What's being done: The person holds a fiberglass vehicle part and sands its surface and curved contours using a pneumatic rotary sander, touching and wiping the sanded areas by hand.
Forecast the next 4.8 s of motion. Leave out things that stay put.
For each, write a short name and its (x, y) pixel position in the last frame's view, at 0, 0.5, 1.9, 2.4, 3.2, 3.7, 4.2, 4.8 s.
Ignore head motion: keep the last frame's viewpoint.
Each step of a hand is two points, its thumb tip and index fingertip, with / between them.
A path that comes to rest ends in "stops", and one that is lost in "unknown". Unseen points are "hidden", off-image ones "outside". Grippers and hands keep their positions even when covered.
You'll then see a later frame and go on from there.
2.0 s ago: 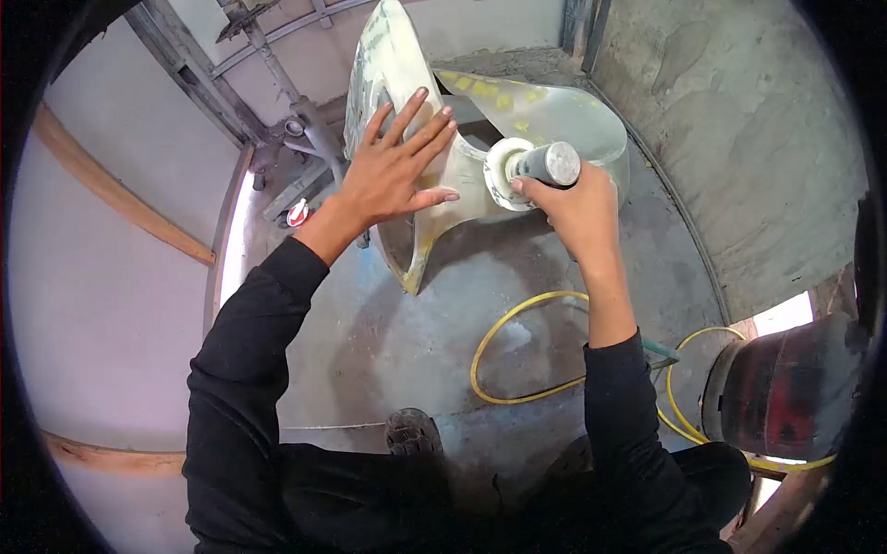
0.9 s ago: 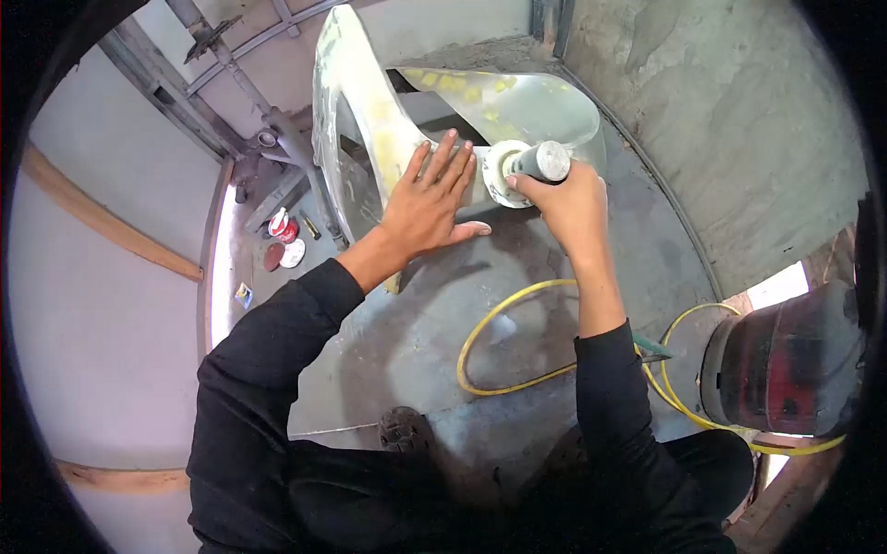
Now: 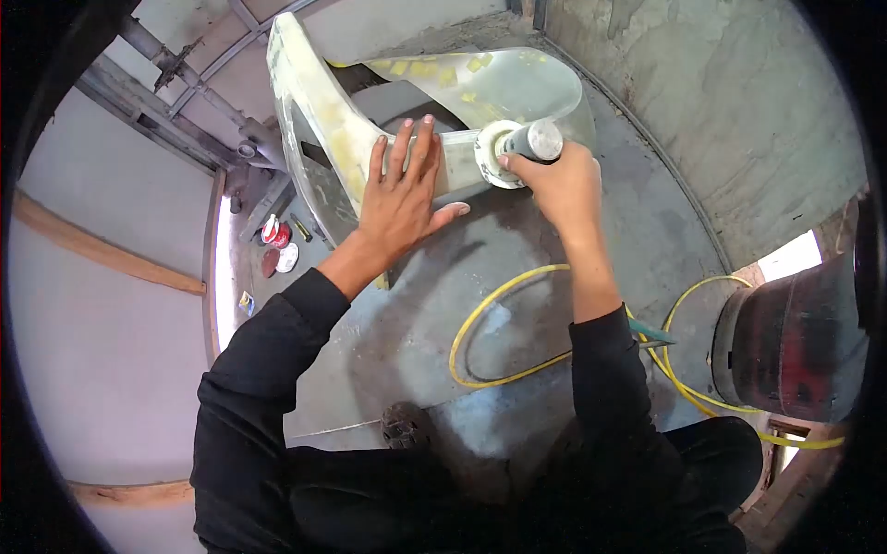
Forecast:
white fiberglass vehicle part with yellow filler patches: (437, 155) (438, 157) (477, 149) (448, 151) stops
pneumatic rotary sander with white disc: (523, 145) (543, 147) (568, 162) (533, 134) (524, 135) stops
left hand: (463, 209)/(433, 140) (495, 204)/(471, 136) (496, 198)/(488, 136) (441, 178)/(426, 127) stops
right hand: (505, 159)/(525, 150) (526, 156)/(545, 150) (555, 170)/(568, 172) (516, 141)/(532, 142) (506, 145)/(524, 142) stops

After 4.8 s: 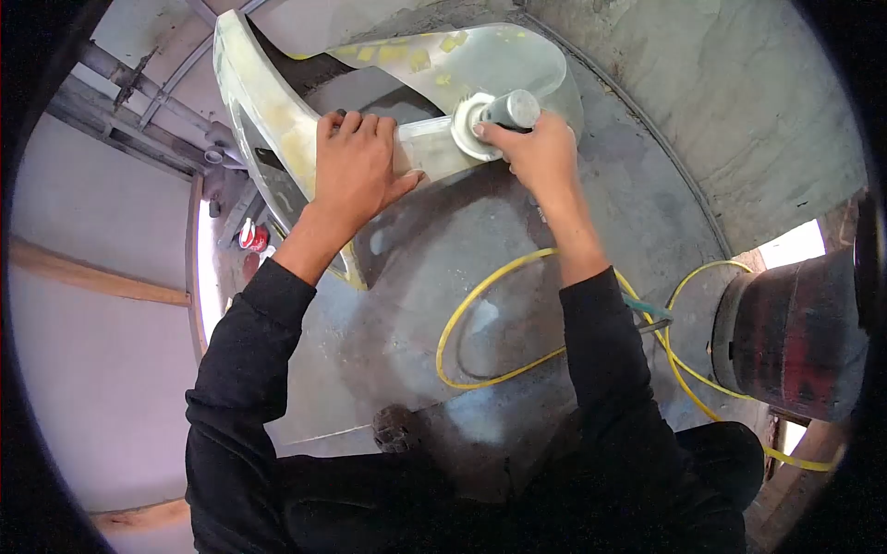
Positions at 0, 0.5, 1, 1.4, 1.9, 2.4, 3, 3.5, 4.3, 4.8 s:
pneumatic rotary sander with white disc: (500, 116) (501, 115) (486, 118) (503, 115) (511, 114) (513, 114) (487, 118) (480, 119) (494, 118) (484, 121)
right hand: (479, 128)/(500, 125) (480, 127)/(504, 127) (470, 134)/(492, 126) (485, 127)/(509, 126) (490, 126)/(513, 126) (490, 125)/(513, 125) (468, 133)/(491, 126) (462, 134)/(484, 127) (473, 132)/(494, 125) (466, 137)/(488, 129)

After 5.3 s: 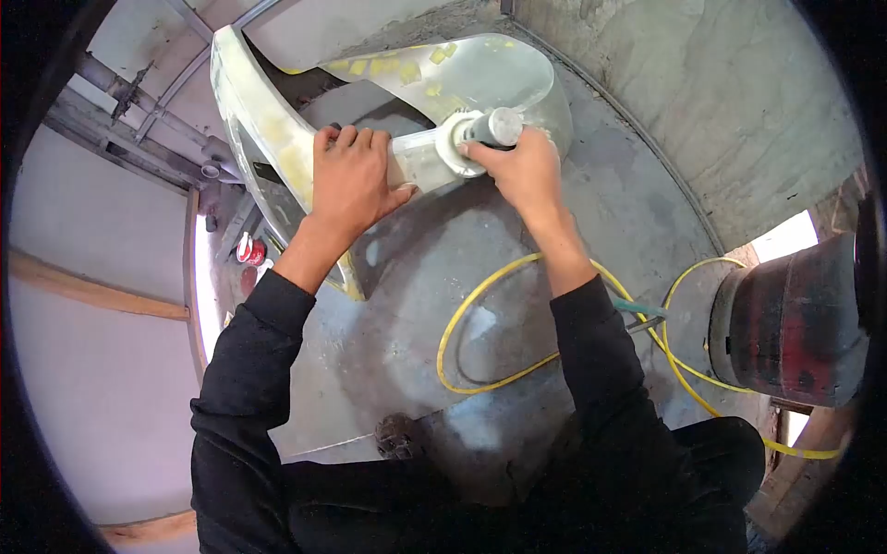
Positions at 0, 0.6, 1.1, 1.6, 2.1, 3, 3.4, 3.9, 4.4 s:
pneumatic rotary sander with white disc: (484, 133) (496, 126) (489, 128) (466, 131) (496, 125) (495, 129) (476, 133) (506, 125) (478, 135)
right hand: (463, 145)/(483, 135) (477, 138)/(497, 134) (470, 142)/(490, 134) (447, 148)/(470, 138) (477, 138)/(497, 135) (476, 142)/(496, 138) (461, 149)/(480, 140) (486, 138)/(505, 134) (457, 150)/(474, 140)

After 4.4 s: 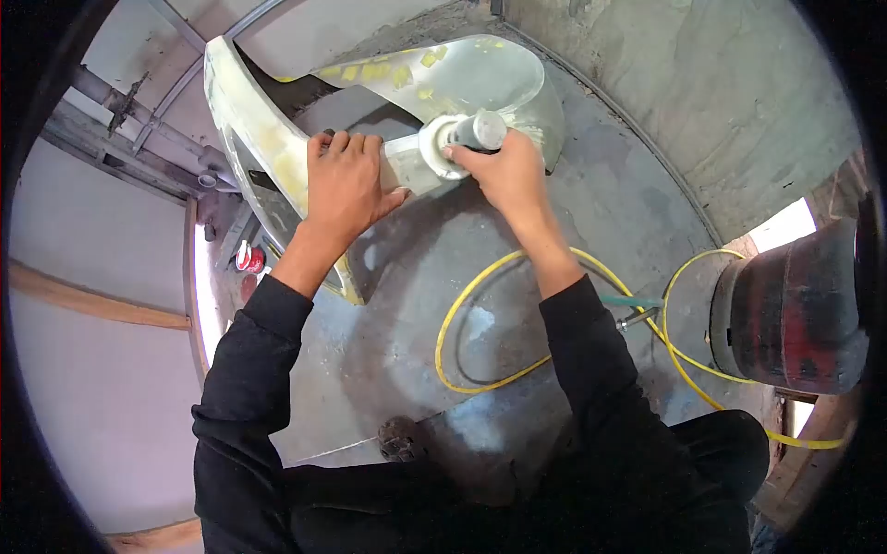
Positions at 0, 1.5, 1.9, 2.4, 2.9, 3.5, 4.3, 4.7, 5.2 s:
white fiberglass vehicle part with yellow filler patches: (396, 162) (400, 161) (390, 165) (385, 165) (398, 161) (385, 166) (380, 181) stops
pneumatic rotary sander with white disc: (468, 136) (500, 125) (516, 128) (542, 130) (546, 155) (546, 99) (499, 170) (475, 140) (516, 159)
left hand: (400, 195)/(375, 146) (399, 199)/(379, 138) (454, 202)/(462, 138) (440, 235)/(443, 158) (463, 204)/(477, 133) (430, 198)/(447, 145) (369, 223)/(353, 145) (380, 221)/(360, 143) (371, 224)/(353, 148)
right hand: (448, 152)/(466, 141) (484, 138)/(505, 137) (498, 136)/(515, 140) (523, 136)/(537, 145) (532, 159)/(545, 168) (524, 109)/(541, 118) (487, 197)/(507, 172) (460, 169)/(487, 147) (499, 185)/(523, 159)

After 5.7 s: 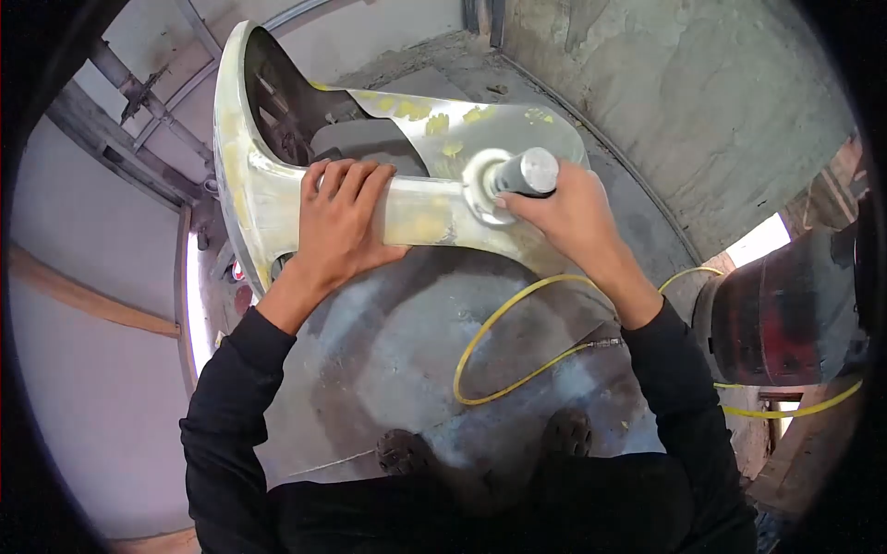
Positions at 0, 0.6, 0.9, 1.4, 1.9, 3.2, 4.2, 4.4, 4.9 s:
pneumatic rotary sander with white disc: (514, 177) (509, 176) (534, 186) (498, 173) (525, 176) (512, 171) (516, 169) (507, 165) (506, 165)

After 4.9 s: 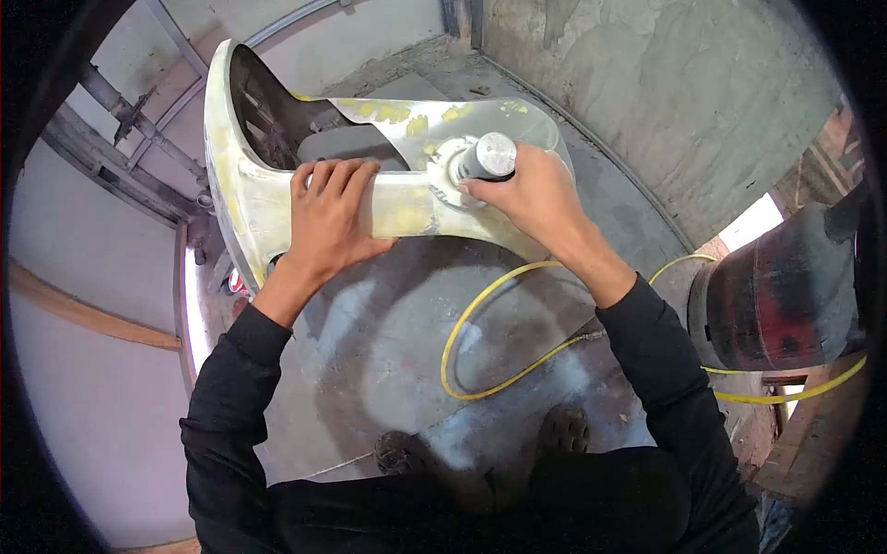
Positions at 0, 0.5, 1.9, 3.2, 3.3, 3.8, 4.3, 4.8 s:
pneumatic rotary sander with white disc: (475, 162) (497, 167) (462, 165) (498, 168) (505, 168) (485, 161) (471, 154) (504, 164)
right hand: (469, 187)/(493, 170) (487, 189)/(510, 171) (454, 189)/(481, 173) (486, 191)/(509, 170) (494, 191)/(514, 169) (476, 185)/(502, 164) (467, 177)/(492, 157) (498, 186)/(519, 165)

